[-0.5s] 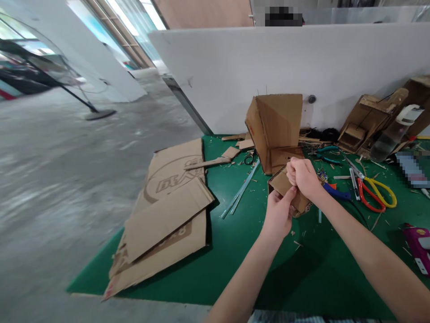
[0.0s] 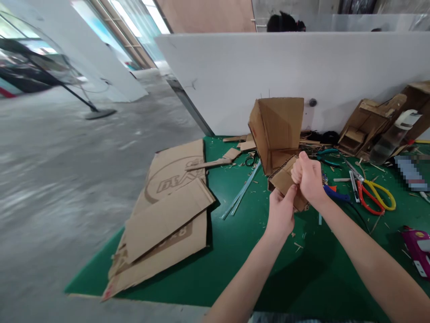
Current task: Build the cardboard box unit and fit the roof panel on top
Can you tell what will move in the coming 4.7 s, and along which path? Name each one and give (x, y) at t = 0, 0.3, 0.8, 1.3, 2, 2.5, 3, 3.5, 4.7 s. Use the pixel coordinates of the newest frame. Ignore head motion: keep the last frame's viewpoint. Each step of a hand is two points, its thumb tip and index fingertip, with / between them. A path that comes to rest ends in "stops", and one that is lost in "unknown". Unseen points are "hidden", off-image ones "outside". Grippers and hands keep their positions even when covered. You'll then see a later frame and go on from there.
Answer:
small cardboard box: (288, 182) (286, 183) (287, 180) (289, 179) (289, 178) (293, 167) (298, 181) (298, 193) (291, 198)
blue glue gun: (337, 195) (337, 195) (337, 195) (337, 195) (337, 195) (337, 195) (337, 195) (337, 195) (353, 181)
left hand: (301, 182)/(294, 176) (301, 182)/(295, 175) (300, 182)/(296, 180) (300, 182)/(295, 176) (304, 180)/(297, 176) (302, 170)/(298, 169) (295, 177)/(293, 173) (293, 187)/(294, 182) (258, 222)/(260, 231)
right hand: (300, 150)/(306, 176) (291, 156)/(300, 177) (299, 160)/(308, 181) (307, 151)/(310, 176) (298, 147)/(305, 171) (313, 143)/(315, 171) (346, 142)/(335, 145) (343, 178)/(339, 174) (359, 195)/(357, 188)

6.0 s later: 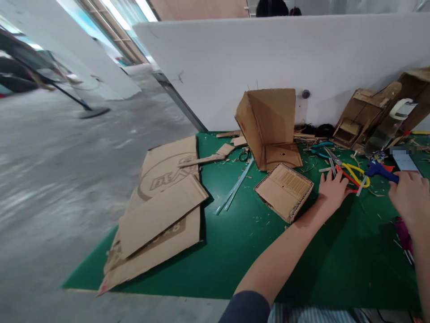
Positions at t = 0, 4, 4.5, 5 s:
black cord: (244, 155) (243, 153) (173, 112) (208, 135)
red-handled scissors: (349, 180) (344, 179) (345, 179) (338, 173)
left hand: (353, 191)/(346, 182) (241, 150)/(241, 152) (138, 84)/(129, 80) (195, 105)/(179, 98)
right hand: (392, 179)/(395, 173) (349, 182)/(354, 180) (350, 182)/(356, 175) (322, 178)/(324, 160)

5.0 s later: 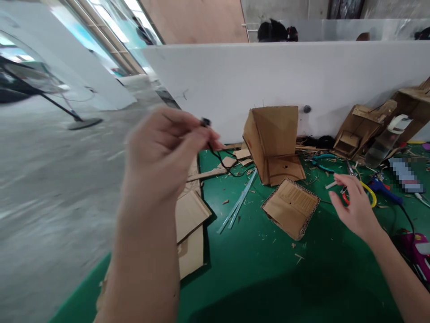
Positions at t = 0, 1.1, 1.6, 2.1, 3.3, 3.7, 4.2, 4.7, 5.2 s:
large three-sided cardboard corner: (271, 141) (271, 141) (271, 141) (271, 141) (271, 141) (271, 141) (270, 143) (265, 149) (265, 149)
square cardboard panel with hole: (286, 168) (286, 168) (286, 168) (286, 168) (312, 157) (329, 163) (336, 169) stops
black cord: (225, 161) (311, 175) (307, 206) (337, 206) (331, 199) stops
left hand: (215, 135)/(201, 130) (216, 167)/(213, 170) (297, 237)/(308, 244) outside (261, 208)/(274, 184) (258, 168)/(241, 154) (256, 167)/(258, 167) (251, 174)/(252, 173) (252, 174)/(252, 170)

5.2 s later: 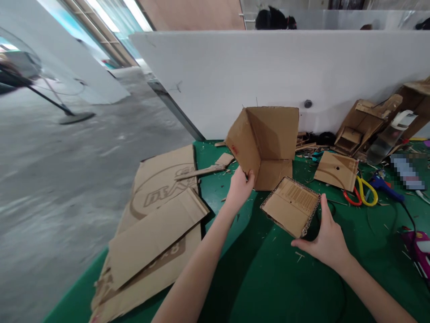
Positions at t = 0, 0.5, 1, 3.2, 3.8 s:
small cardboard box: (291, 206) (296, 210) (308, 187) (291, 181) (291, 181)
large three-sided cardboard corner: (265, 145) (265, 145) (267, 149) (268, 150) (272, 150)
left hand: (251, 171)/(252, 167) (252, 171)/(252, 169) (253, 177)/(255, 176) (223, 156)/(217, 146) (248, 163)/(239, 134)
right hand: (295, 238)/(324, 193) (303, 237)/(330, 193) (324, 198)/(335, 168) (315, 176)/(312, 176) (324, 176)/(321, 174)

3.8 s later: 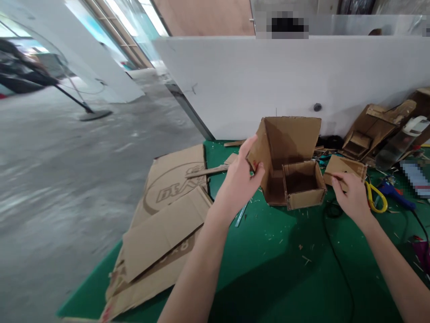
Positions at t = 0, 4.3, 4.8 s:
thin translucent rod: hidden (365, 203) (331, 244)
right hand: (333, 180)/(330, 177) (375, 213)/(364, 210) (324, 245)/(314, 242)

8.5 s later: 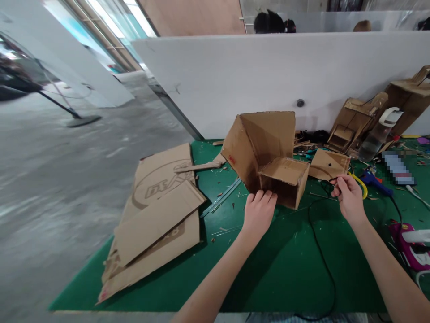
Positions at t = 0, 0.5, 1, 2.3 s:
black cord: (327, 189) (321, 192) (304, 179) (247, 172)
left hand: (270, 199)/(274, 197) (296, 219)/(292, 222) (281, 172)/(282, 177) (122, 130)/(118, 143)
right hand: (338, 178)/(337, 178) (327, 181)/(324, 183) (314, 188)/(312, 181) (337, 185)/(330, 185)

